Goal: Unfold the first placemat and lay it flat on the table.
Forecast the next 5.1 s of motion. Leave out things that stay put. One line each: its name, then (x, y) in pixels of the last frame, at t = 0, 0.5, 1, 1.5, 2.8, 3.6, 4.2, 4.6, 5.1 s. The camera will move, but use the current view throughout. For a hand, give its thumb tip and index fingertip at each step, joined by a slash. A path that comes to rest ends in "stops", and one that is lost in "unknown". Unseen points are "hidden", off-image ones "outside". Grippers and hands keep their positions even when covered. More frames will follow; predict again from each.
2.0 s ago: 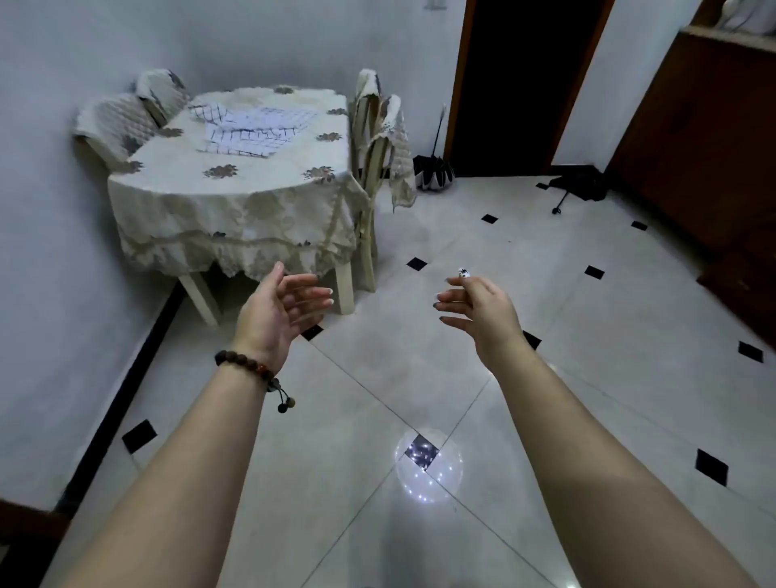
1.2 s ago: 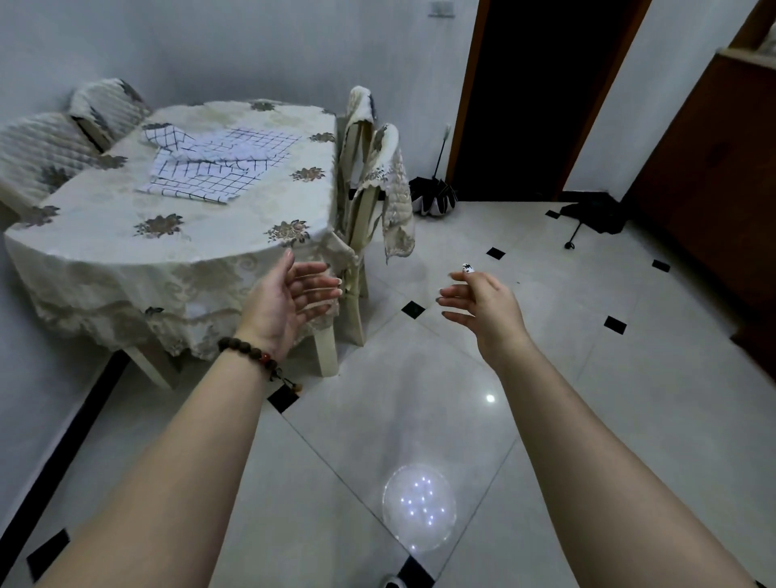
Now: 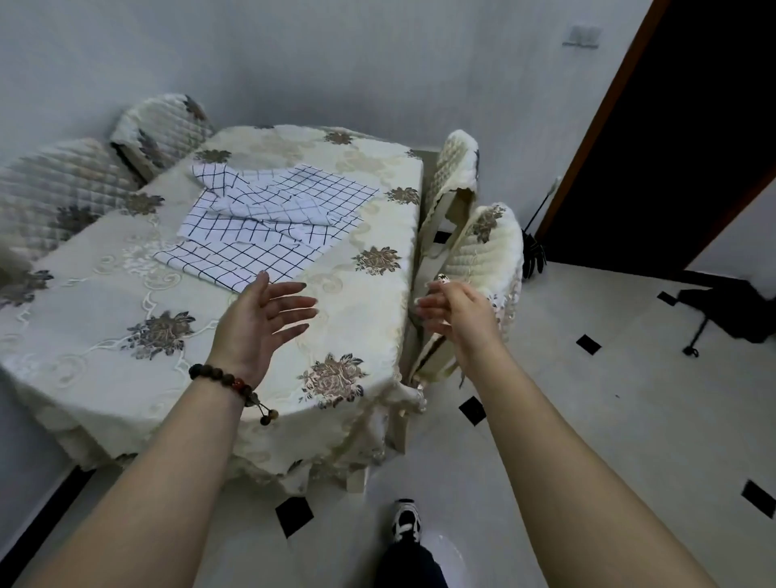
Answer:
white grid-patterned placemat: (230, 262) (230, 262) (230, 262) (246, 260) (237, 192) (256, 159) (285, 149) (298, 146) (334, 155)
left hand: (269, 273)/(307, 289) (246, 193)/(275, 206) (198, 247)/(198, 252) (243, 267)/(244, 272) (193, 160)/(189, 152) (110, 104)/(108, 114) (186, 42)/(192, 48) (229, 44)/(233, 59) (297, 54)/(292, 75)
right hand: (441, 285)/(426, 289) (376, 192)/(366, 194) (305, 215)/(301, 219) (298, 244)/(296, 248) (244, 155)/(245, 163) (246, 14)/(243, 17) (339, 30)/(340, 18) (363, 37)/(364, 23) (405, 41)/(404, 29)

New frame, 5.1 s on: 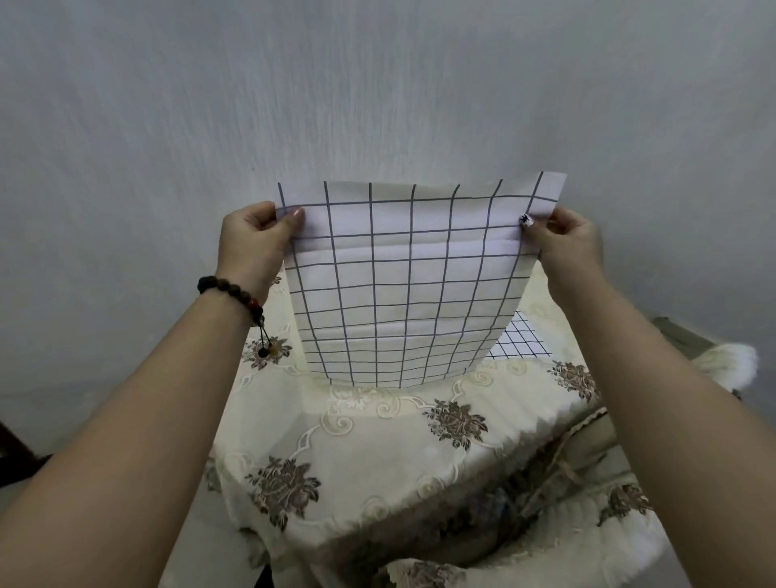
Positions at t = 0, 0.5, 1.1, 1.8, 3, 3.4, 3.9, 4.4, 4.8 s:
white grid-patterned placemat: (406, 297) (450, 319) (422, 335) (415, 348) (419, 386) (421, 388) (424, 391) (423, 399) (425, 409)
left hand: (305, 211)/(302, 225) (345, 212)/(346, 216) (331, 249)/(330, 252) (336, 319)/(339, 319) (364, 429)/(356, 422) (368, 434)/(358, 427) (365, 422)/(361, 429) (367, 440)/(359, 447) (370, 456)/(365, 467)
right hand: (521, 220)/(523, 208) (509, 213)/(508, 206) (453, 239)/(450, 239) (459, 276)/(449, 297) (479, 384)/(481, 378) (485, 392)/(488, 386) (480, 385)/(494, 387) (486, 396)/(492, 397) (488, 403)/(492, 405)

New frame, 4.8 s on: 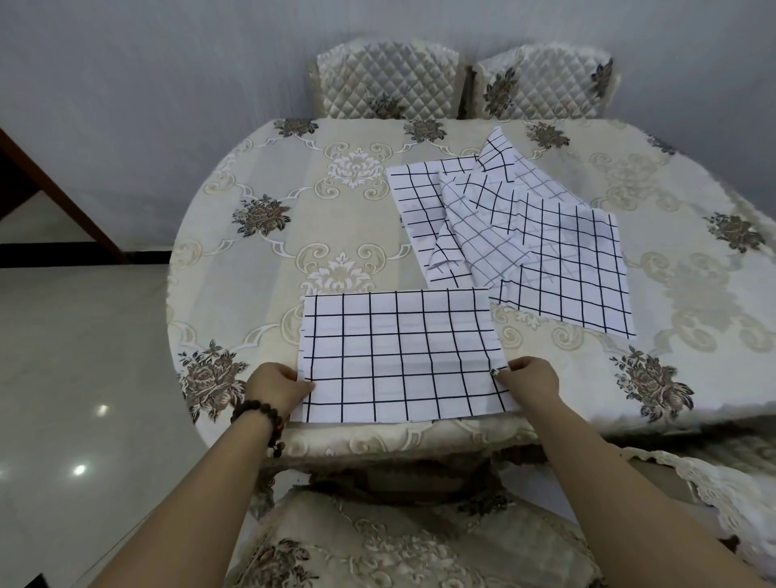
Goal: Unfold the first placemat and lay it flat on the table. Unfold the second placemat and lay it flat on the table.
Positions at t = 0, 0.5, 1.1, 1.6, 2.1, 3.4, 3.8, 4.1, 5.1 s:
left hand: (312, 384)/(300, 395) (379, 324)/(384, 307) (390, 315)/(381, 286) (344, 310)/(313, 282) (382, 351)/(370, 318) (415, 243)/(442, 263) outside outside outside
right hand: (495, 373)/(501, 377) (413, 314)/(413, 299) (400, 318)/(412, 286) (450, 310)/(466, 279) (396, 355)/(406, 324) (609, 274)/(559, 281) outside outside outside

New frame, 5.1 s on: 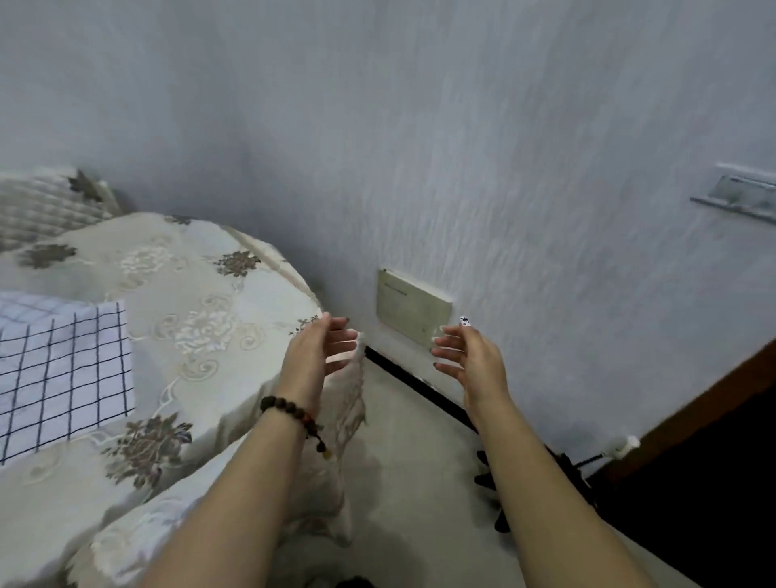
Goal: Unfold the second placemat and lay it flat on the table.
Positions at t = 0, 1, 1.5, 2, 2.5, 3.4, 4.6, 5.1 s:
white grid-patterned placemat: (55, 376) (55, 376) (55, 376) (42, 388) (26, 377) outside (69, 222) (137, 295)
left hand: (327, 316)/(351, 325) outside (28, 412)/(26, 429) (85, 412)/(87, 428) (53, 398)/(50, 411) outside outside outside
right hand: (460, 326)/(441, 334) (129, 285)/(125, 295) (121, 289)/(119, 292) (105, 310)/(104, 301) (102, 301)/(107, 299) (71, 120)/(74, 119) (131, 38)/(134, 41) (160, 141)/(162, 141)

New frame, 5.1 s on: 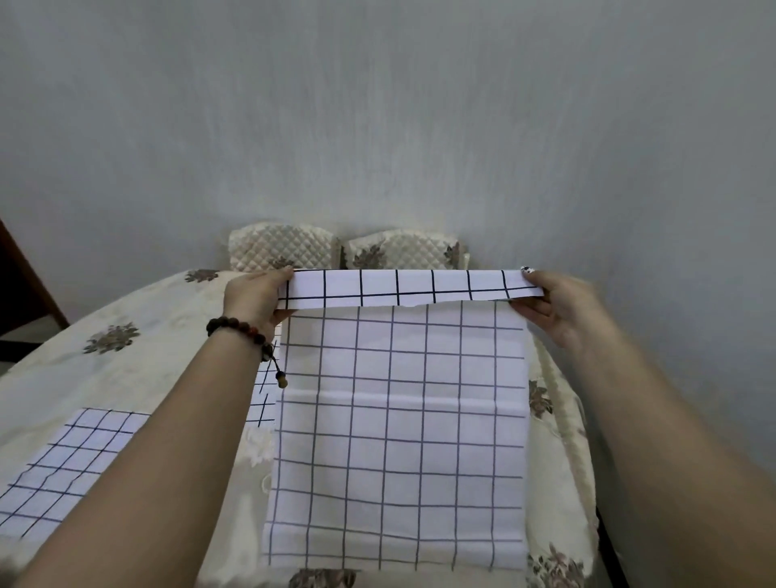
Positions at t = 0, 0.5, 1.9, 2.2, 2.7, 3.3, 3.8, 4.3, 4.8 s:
white grid-patterned placemat: (404, 412) (397, 430) (382, 423) (384, 424) (386, 432) (400, 482) (401, 494) stops
left hand: (295, 271)/(289, 275) (315, 319)/(314, 322) (300, 438)/(294, 446) (304, 443)/(299, 445) (306, 456)/(300, 455) (305, 527)/(299, 524) (305, 527)/(286, 543) (386, 440)/(389, 416) (398, 451)/(390, 425)
right hand: (520, 278)/(522, 279) (482, 324)/(484, 324) (462, 452)/(469, 464) (462, 445)/(470, 460) (465, 463)/(471, 467) (487, 523)/(500, 527) (498, 529)/(513, 551) (411, 445)/(411, 424) (402, 451)/(404, 424)

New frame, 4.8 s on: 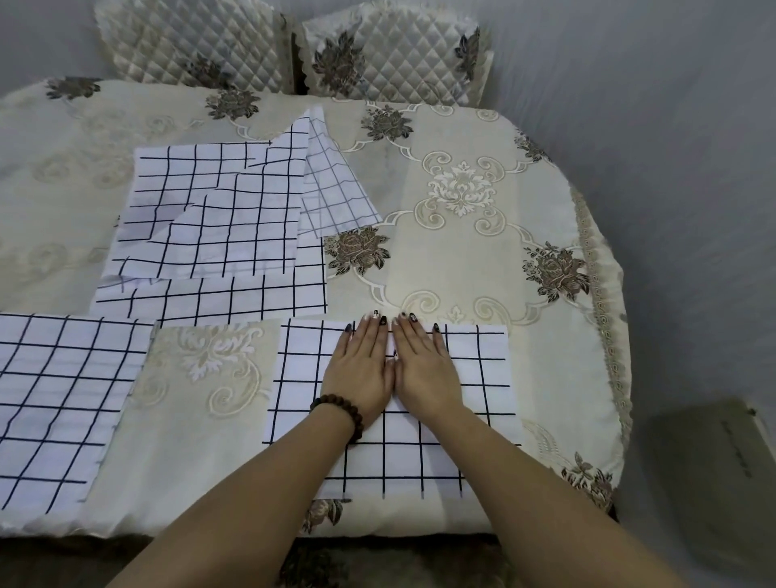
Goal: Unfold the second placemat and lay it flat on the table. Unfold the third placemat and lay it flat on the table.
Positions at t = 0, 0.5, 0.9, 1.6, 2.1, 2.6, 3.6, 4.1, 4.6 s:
left hand: (391, 355)/(379, 317) (327, 349)/(293, 314) (377, 375)/(370, 333) (326, 396)/(298, 350) (362, 431)/(334, 404) (327, 447)/(290, 392) (560, 410)/(580, 397) outside outside
right hand: (397, 355)/(398, 316) (460, 353)/(483, 321) (388, 376)/(397, 341) (462, 396)/(485, 355) (374, 436)/(398, 393) (468, 447)/(500, 396) outside outside outside

